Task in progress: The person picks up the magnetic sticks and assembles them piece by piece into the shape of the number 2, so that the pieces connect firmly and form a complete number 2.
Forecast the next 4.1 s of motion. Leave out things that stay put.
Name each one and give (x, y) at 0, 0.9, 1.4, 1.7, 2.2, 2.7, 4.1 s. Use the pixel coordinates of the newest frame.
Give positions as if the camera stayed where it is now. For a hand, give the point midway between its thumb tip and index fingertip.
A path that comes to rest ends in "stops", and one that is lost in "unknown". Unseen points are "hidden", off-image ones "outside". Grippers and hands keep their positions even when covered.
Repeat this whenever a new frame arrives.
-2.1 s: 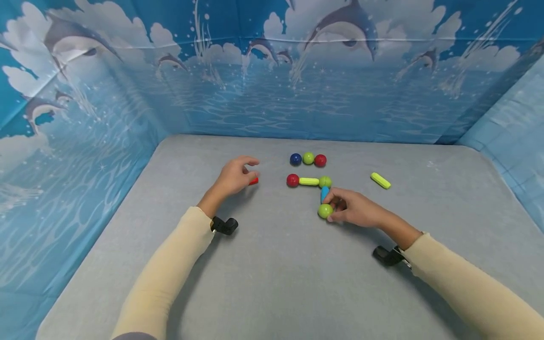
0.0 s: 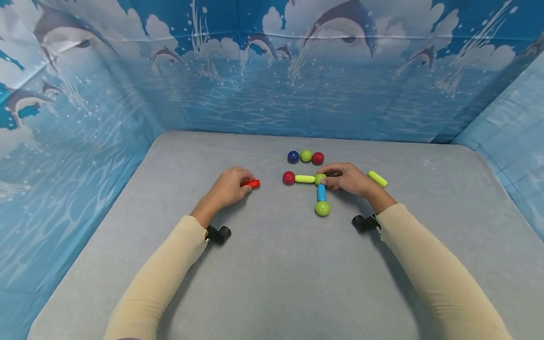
red magnetic stick: (251, 184) (288, 201) (301, 206) (304, 207) stops
left hand: (261, 185) (297, 201) (310, 206) (313, 206) (315, 207) (314, 208) (294, 176)
right hand: (328, 177) (328, 178) (327, 178) (327, 178) (328, 178) (337, 186) (329, 209)

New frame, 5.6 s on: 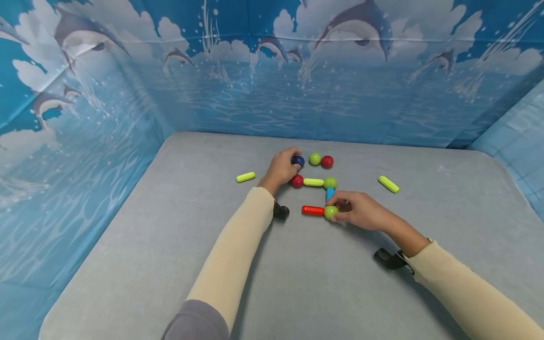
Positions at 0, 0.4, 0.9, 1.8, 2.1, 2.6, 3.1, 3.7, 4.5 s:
dark blue magnetic ball: (298, 161) (295, 162) (282, 167) (286, 205) (286, 205) (289, 207) (292, 207) stops
left hand: (309, 159) (307, 159) (295, 167) (296, 206) (296, 206) (299, 207) (302, 208) stops

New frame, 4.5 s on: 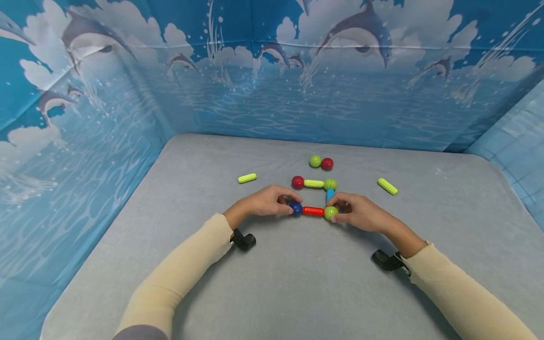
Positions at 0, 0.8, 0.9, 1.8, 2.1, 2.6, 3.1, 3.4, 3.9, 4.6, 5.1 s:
yellow-green magnetic stick: (247, 178) (247, 178) (247, 178) (248, 179) (255, 185) (281, 211) (289, 216) (292, 220) stops
left hand: (305, 207) (304, 207) (304, 207) (256, 179) (264, 185) (288, 212) (299, 218) stops

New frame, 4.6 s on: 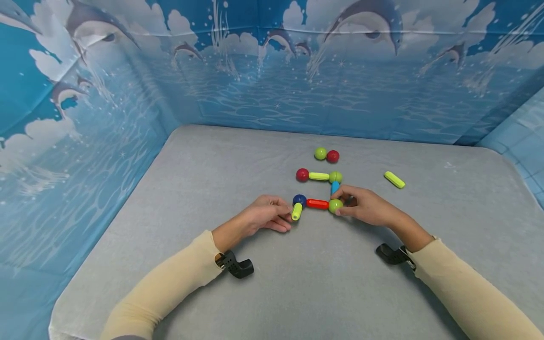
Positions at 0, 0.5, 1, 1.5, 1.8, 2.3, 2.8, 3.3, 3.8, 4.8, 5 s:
left hand: (302, 211) (305, 213) (303, 210) (300, 193) (309, 195) (310, 198) (310, 199) (310, 198) (310, 198) stops
right hand: (342, 208) (342, 208) (341, 207) (342, 206) (343, 206) (342, 206) (344, 204) (356, 169) (343, 155) stops

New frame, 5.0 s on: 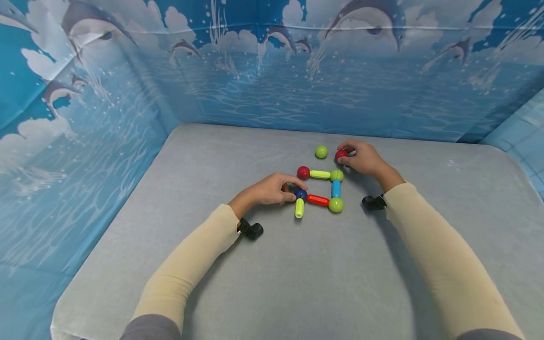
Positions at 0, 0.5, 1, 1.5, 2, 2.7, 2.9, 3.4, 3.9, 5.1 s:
red magnetic ball: (342, 156) (343, 166) (336, 206) (325, 216) (306, 232) (301, 232) stops
right hand: (347, 155) (346, 167) (339, 208) (329, 218) (313, 235) (308, 235) (306, 235) (305, 232) (307, 231) (400, 169)

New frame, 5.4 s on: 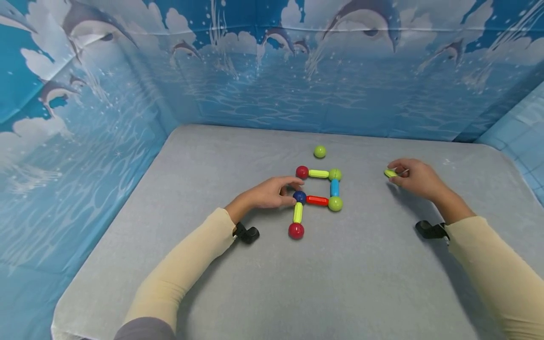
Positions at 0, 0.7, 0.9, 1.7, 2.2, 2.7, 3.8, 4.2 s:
yellow-green magnetic stick: (394, 176) (393, 177) (392, 178) (366, 200) (348, 223) (336, 230) (318, 231) (318, 232)
left hand: (308, 194) (303, 228) (306, 231) stops
right hand: (397, 173) (400, 176) (398, 177) (371, 201) (351, 226) (340, 233) (322, 233) (322, 232)

